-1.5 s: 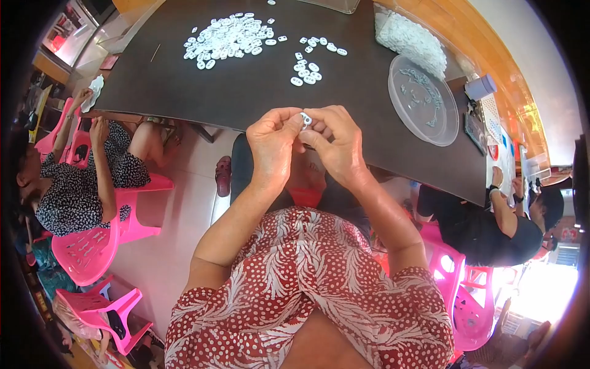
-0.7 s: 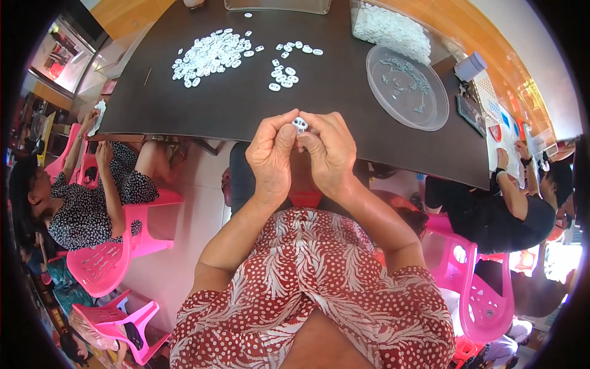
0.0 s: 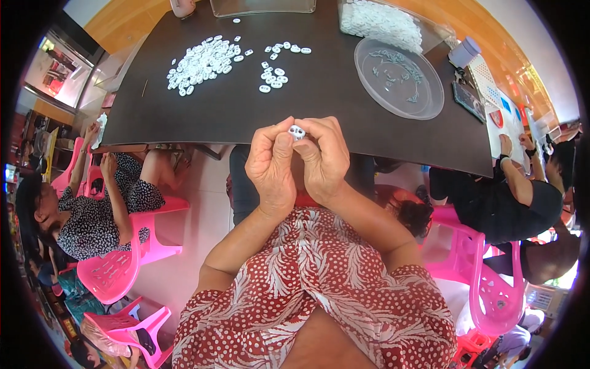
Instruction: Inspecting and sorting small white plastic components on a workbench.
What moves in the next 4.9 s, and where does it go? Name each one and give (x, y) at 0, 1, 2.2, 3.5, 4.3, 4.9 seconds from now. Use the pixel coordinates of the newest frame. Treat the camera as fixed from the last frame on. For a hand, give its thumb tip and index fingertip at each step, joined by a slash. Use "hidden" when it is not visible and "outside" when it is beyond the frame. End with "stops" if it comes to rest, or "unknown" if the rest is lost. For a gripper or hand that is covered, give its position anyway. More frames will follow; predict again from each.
white oval plastic cord lock: (297, 132) (308, 108) hidden hidden hidden hidden
small white plastic insert: (265, 65) (265, 65) hidden (302, 136) (299, 135) (298, 122)
left hand: (284, 135)/(290, 124) (275, 115)/(273, 102) (260, 69)/(263, 66) (300, 131)/(303, 128) (296, 127)/(298, 129) (298, 122)/(301, 116)
right hand: (292, 141)/(302, 123) (312, 110)/(313, 105) outside (377, 93)/(371, 85) (384, 82)/(384, 81) (320, 119)/(316, 113)

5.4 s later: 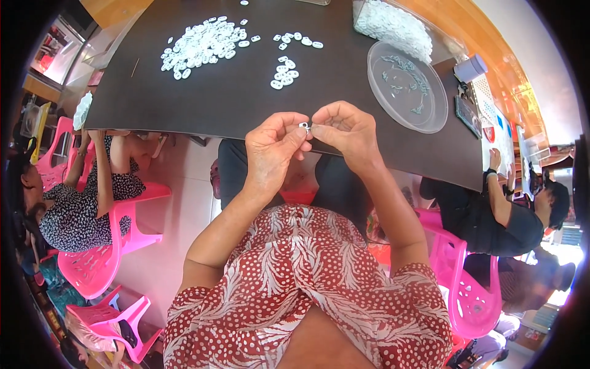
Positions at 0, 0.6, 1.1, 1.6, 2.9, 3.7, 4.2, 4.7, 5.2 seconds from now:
small white plastic insert: (303, 126) (303, 131) (295, 129) (295, 130) (280, 113) (280, 119) (280, 119) stops
white oval two-hole plastic shell: (318, 44) (318, 44) (318, 44) (318, 44) (297, 100) (287, 114) (284, 115) stops
small metal spring: (310, 127) (307, 131) (300, 129) hidden (287, 110) hidden hidden hidden hidden
left hand: (302, 127)/(306, 118) (301, 134)/(304, 126) (296, 132)/(298, 123) (295, 135)/(296, 123) (281, 116)/(285, 103) (282, 122)/(283, 109) (282, 122)/(280, 107) (285, 123)/(285, 108) (280, 119)/(283, 111)
right hand: (316, 128)/(317, 120) (311, 132)/(313, 125) (306, 128)/(305, 123) (305, 129)/(305, 128) (305, 102)/(297, 92) (295, 117)/(289, 106) (293, 119)/(287, 110) (294, 123)/(290, 116) (291, 126)/(288, 113)

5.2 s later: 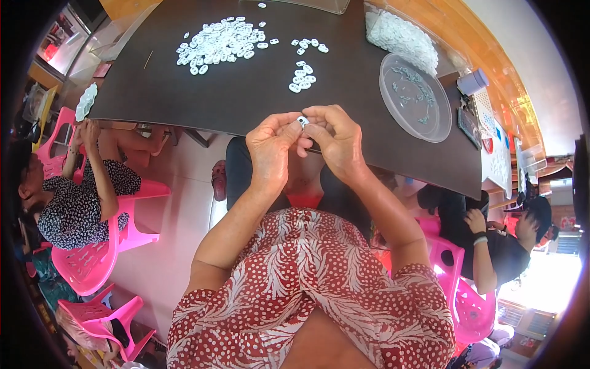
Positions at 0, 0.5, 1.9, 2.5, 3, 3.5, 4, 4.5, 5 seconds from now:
white oval two-hole plastic shell: (302, 121) (303, 120) (296, 128) (302, 127) (315, 115) (317, 116) (314, 121) (407, 39) (352, 82)
left hand: (299, 122)/(301, 115) (295, 121)/(297, 115) (284, 128)/(288, 123) (290, 130)/(295, 121) (298, 117)/(301, 116) (302, 116)/(307, 116) (301, 122)/(306, 115) (287, 92)/(289, 83) (296, 95)/(296, 84)
right hand: (308, 129)/(306, 117) (306, 133)/(308, 114) (296, 141)/(302, 121) (299, 137)/(306, 121) (310, 125)/(316, 114) (312, 126)/(319, 113) (312, 131)/(317, 117) (403, 45)/(403, 39) (358, 88)/(354, 77)

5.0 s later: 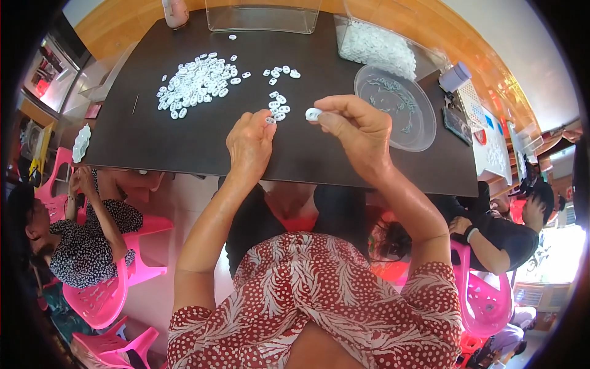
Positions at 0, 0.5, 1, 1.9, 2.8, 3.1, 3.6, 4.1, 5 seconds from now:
white oval two-hole plastic shell: (313, 114) (328, 92) hidden hidden hidden hidden hidden hidden hidden
white oval two-hole plastic shell: (271, 120) (270, 121) (269, 123) (269, 136) (270, 135) stops
small white plastic insert: (274, 94) (274, 94) (274, 94) (274, 94) (274, 94) (274, 94) (275, 107) (278, 124) (277, 156)
small metal spring: hidden hidden hidden hidden hidden hidden hidden (340, 124) (289, 154)
left hand: (272, 127)/(270, 116) (272, 127)/(269, 120) (272, 129)/(269, 119) (263, 140)/(265, 130) (263, 132)/(266, 125) (257, 97)/(260, 91) (266, 89)/(262, 89) (275, 122)/(277, 115) (277, 157)/(279, 147)
right hand: (325, 116)/(319, 106) (339, 90)/(339, 83) (409, 18)/(410, 14) (380, 103)/(373, 98) (383, 114)/(386, 112) (388, 116)/(389, 114) (387, 113)/(388, 115) (347, 128)/(348, 121) (296, 160)/(295, 149)

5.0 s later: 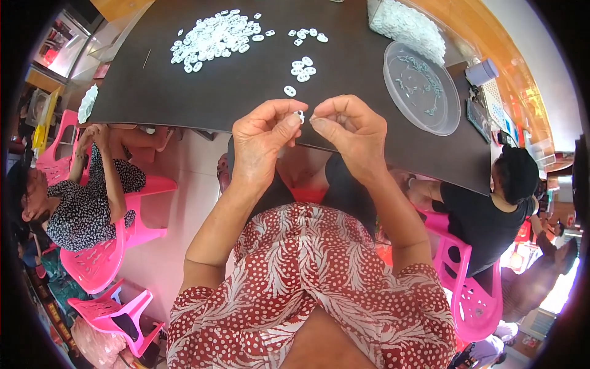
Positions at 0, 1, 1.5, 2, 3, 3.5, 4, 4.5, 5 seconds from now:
white oval two-hole plastic shell: (289, 90) (289, 90) (289, 90) (292, 90) (297, 111) (294, 114) (290, 117) stops
small white plastic insert: (300, 116) (301, 130) (295, 125) (271, 114) (284, 119) (285, 121) (286, 122) (287, 125) (289, 126)
small metal spring: (313, 116) (304, 128) (298, 125) (277, 113) (290, 117) (288, 119) hidden hidden hidden
left hand: (300, 117)/(302, 107) (299, 133)/(302, 120) (292, 129)/(294, 120) (270, 115)/(272, 107) (285, 121)/(284, 113) (282, 122)/(283, 115) (280, 122)/(282, 116) (286, 127)/(287, 112) (282, 125)/(285, 111)
right hand: (319, 124)/(319, 111) (308, 132)/(309, 123) (303, 124)/(302, 121) (298, 88)/(302, 87) (303, 108)/(300, 114) (300, 111)/(299, 117) (296, 115)/(296, 122) (295, 118)/(294, 123) (293, 134)/(292, 119)

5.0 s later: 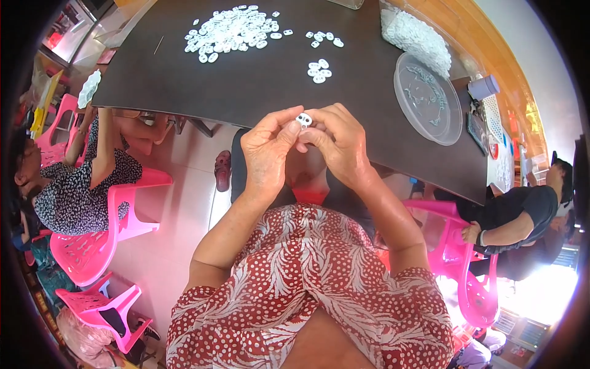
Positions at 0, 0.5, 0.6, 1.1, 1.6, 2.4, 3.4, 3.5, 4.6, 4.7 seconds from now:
white oval two-hole plastic shell: (304, 119) (303, 128) (302, 128) (303, 132) (304, 132) hidden hidden hidden hidden hidden
small white plastic insert: (315, 43) (315, 43) (315, 43) (315, 43) (315, 43) (315, 43) (290, 78) (291, 80) (321, 114) (329, 119)
small metal spring: hidden hidden hidden hidden hidden hidden hidden hidden (410, 107) (390, 112)
left hand: (298, 123)/(301, 110) (294, 133)/(295, 118) (292, 133)/(293, 119) (294, 136)/(296, 123) (296, 135)/(295, 126) (314, 66)/(316, 64) (284, 70)/(282, 74) (284, 73)/(282, 76) (318, 114)/(319, 109) (325, 118)/(327, 111)
right hand: (308, 133)/(307, 118) (297, 141)/(305, 121) (297, 142)/(305, 121) (299, 139)/(307, 122) (300, 136)/(306, 121) (440, 40)/(440, 35) (423, 104)/(423, 102) (422, 108)/(423, 106) (412, 112)/(413, 105) (396, 116)/(395, 107)

